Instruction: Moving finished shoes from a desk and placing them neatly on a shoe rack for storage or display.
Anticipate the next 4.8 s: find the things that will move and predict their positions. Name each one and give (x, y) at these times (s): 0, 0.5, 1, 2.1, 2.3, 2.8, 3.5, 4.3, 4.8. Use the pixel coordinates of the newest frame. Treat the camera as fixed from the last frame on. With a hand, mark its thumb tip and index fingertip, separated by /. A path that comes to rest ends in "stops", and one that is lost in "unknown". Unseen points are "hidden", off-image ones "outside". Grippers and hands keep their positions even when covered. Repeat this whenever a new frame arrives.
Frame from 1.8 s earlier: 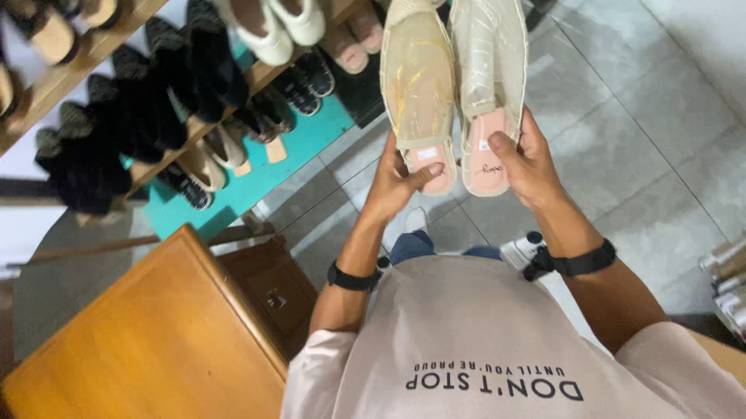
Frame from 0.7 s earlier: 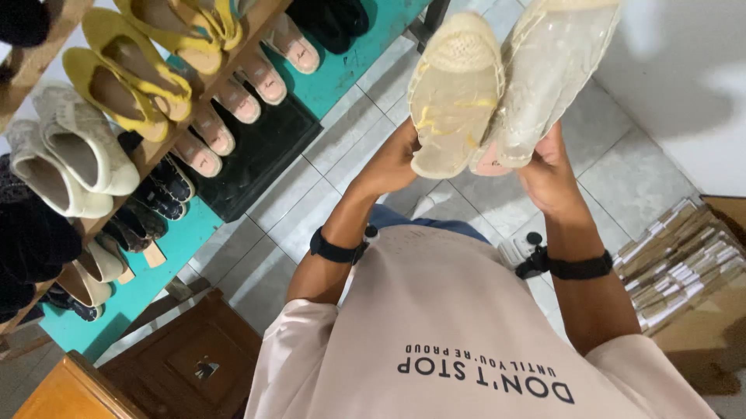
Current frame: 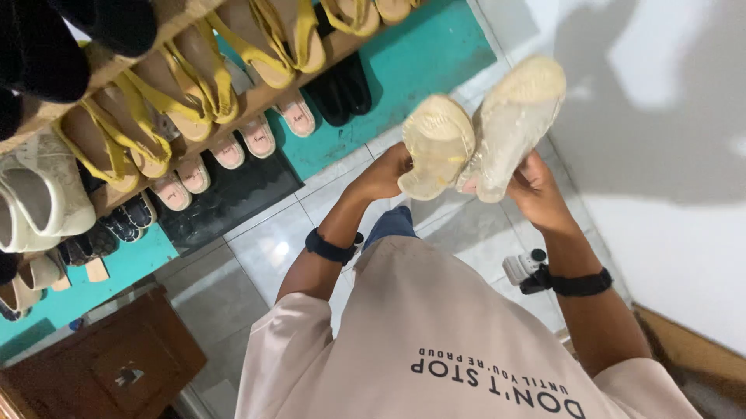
cream mesh mule with yellow marks: (437, 145) (430, 109) (430, 102) (391, 59) (378, 53) (378, 58) (366, 51) (369, 54) (373, 58)
cream mesh mule with pink insole: (513, 126) (491, 76) (476, 68) (424, 45) (421, 43) (423, 40) (411, 32) (402, 42) (404, 40)
left hand: (432, 182)/(442, 150) (435, 148)/(436, 130) (463, 135)/(446, 128) (388, 66)/(379, 63) (387, 71)/(370, 71) (402, 93)/(370, 82) (384, 74)/(358, 70) (389, 74)/(358, 71) (407, 91)/(376, 70)
right hand: (493, 175)/(496, 139) (494, 126)/(488, 86) (509, 101)/(492, 80) (432, 54)/(421, 45) (431, 53)/(424, 41) (433, 80)/(439, 36) (415, 60)/(424, 20) (428, 74)/(413, 40) (439, 88)/(411, 60)

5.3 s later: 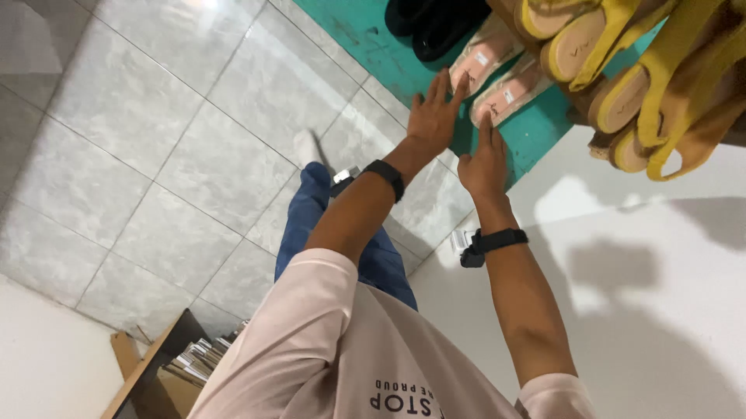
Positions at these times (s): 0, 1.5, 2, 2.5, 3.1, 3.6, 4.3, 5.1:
left hand: (448, 120)/(463, 74) outside outside outside outside outside outside outside
right hand: (467, 155)/(490, 112) (35, 68)/(10, 33) outside outside outside outside outside outside

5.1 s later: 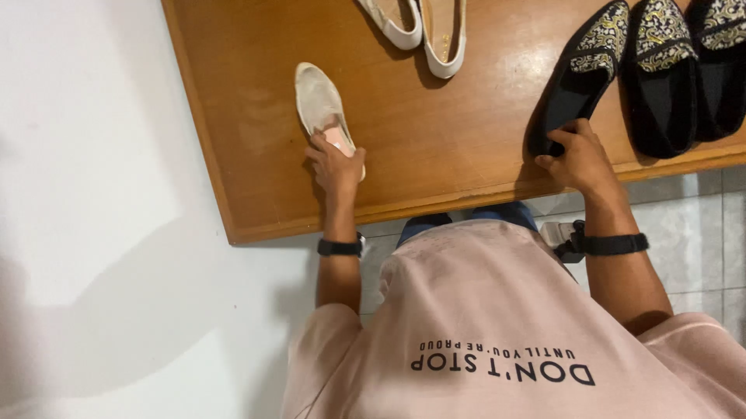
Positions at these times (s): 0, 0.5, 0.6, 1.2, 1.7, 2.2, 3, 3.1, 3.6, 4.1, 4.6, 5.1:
cream mesh mule with pink insole: (324, 116) (455, 69) (479, 67) (522, 77) (519, 92) stops
black loafer with gold pattern: (660, 72) (660, 72) (660, 72) (660, 72) (660, 72) (660, 72) (619, 103) (617, 102) (613, 97) (668, 90) outside outside
black loafer with gold pattern: (719, 64) (719, 64) (719, 64) (719, 64) (725, 72) (705, 82) (676, 105) (675, 105) (673, 97) (738, 113) outside outside
left hand: (361, 151)/(313, 134) (478, 131)/(443, 98) (503, 127)/(473, 92) (555, 130)/(530, 94) (635, 112)/(623, 99) (658, 131)/(641, 124) (649, 144)/(632, 103) (646, 146)/(631, 102) (642, 147)/(636, 126) (672, 139)/(698, 109) (723, 186)/outside outside
right hand: (538, 162)/(552, 135) (582, 152)/(580, 133) (594, 154)/(592, 137) (651, 143)/(637, 122) (674, 151)/(686, 129) (738, 112)/outside (716, 154)/(737, 118) (720, 152)/(736, 121) (703, 154)/(733, 104) (734, 181)/outside (721, 248)/outside outside

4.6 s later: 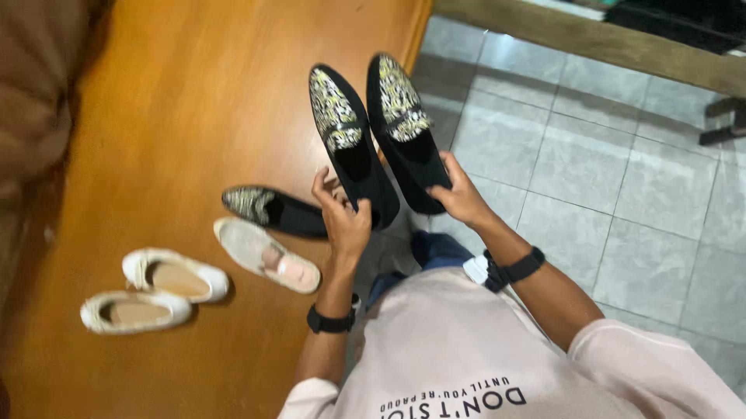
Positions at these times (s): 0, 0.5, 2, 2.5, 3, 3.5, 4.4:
black loafer with gold pattern: (353, 145) (516, 112) outside outside outside outside outside
black loafer with gold pattern: (407, 132) (553, 116) outside outside outside outside outside
left hand: (363, 197)/(327, 165) (474, 160)/(470, 127) outside outside outside outside outside
right hand: (430, 190)/(431, 156) (556, 187)/(569, 144) outside outside outside outside outside

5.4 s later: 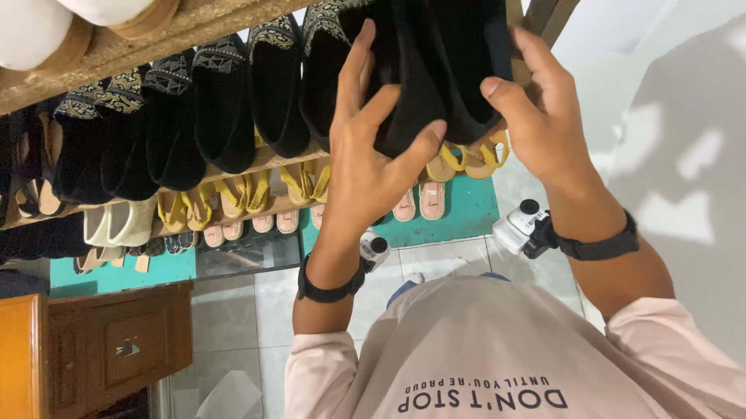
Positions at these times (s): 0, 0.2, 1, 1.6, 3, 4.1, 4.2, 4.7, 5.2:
black loafer with gold pattern: (402, 70) (388, 59) (388, 50) (395, 46) (400, 64) (454, 59) (456, 58) (459, 58) (452, 67)
black loafer with gold pattern: (472, 64) (482, 55) (462, 41) (481, 35) (498, 48) (519, 49) (522, 48) stops
left hand: (438, 131)/(420, 101) (408, 101)/(405, 89) (414, 76)/(390, 49) (420, 81)/(411, 52) (410, 82)/(396, 62) (468, 80)/(466, 54) (470, 78)/(469, 52) (481, 85)/(467, 38) (465, 101)/(432, 44)
right hand: (491, 85)/(489, 31) (514, 60)/(512, 2) (489, 26)/outside (501, 33)/outside (507, 74)/(508, 51) (519, 68)/(535, 61) (518, 68)/(535, 59) (512, 64)/(532, 42) (518, 79)/(540, 52)

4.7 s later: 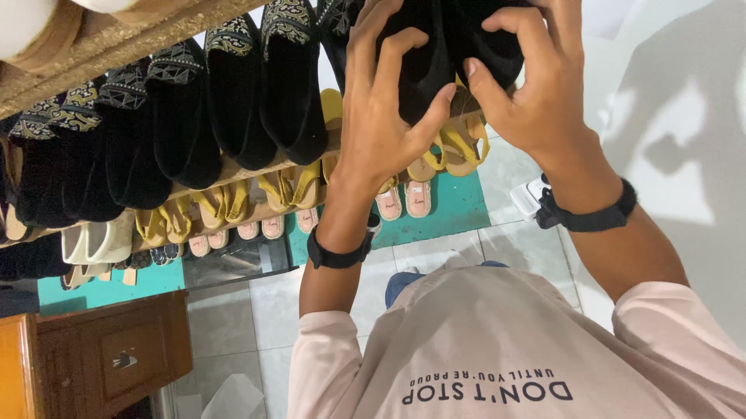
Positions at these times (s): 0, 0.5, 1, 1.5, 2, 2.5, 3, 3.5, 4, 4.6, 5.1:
black loafer with gold pattern: (417, 58) (409, 69) (390, 76) hidden hidden hidden hidden hidden hidden hidden hidden
black loafer with gold pattern: (487, 44) (484, 51) (455, 42) hidden hidden hidden hidden hidden hidden hidden hidden
left hand: (445, 86)/(423, 37) (428, 104)/(385, 45) (291, 206)/(275, 191) outside outside outside outside outside outside outside outside
right hand: (476, 61)/(494, 37) (483, 77)/(502, 48) (475, 180)/(485, 161) (261, 314)/(257, 317) (187, 405)/(185, 407) outside outside outside outside outside outside

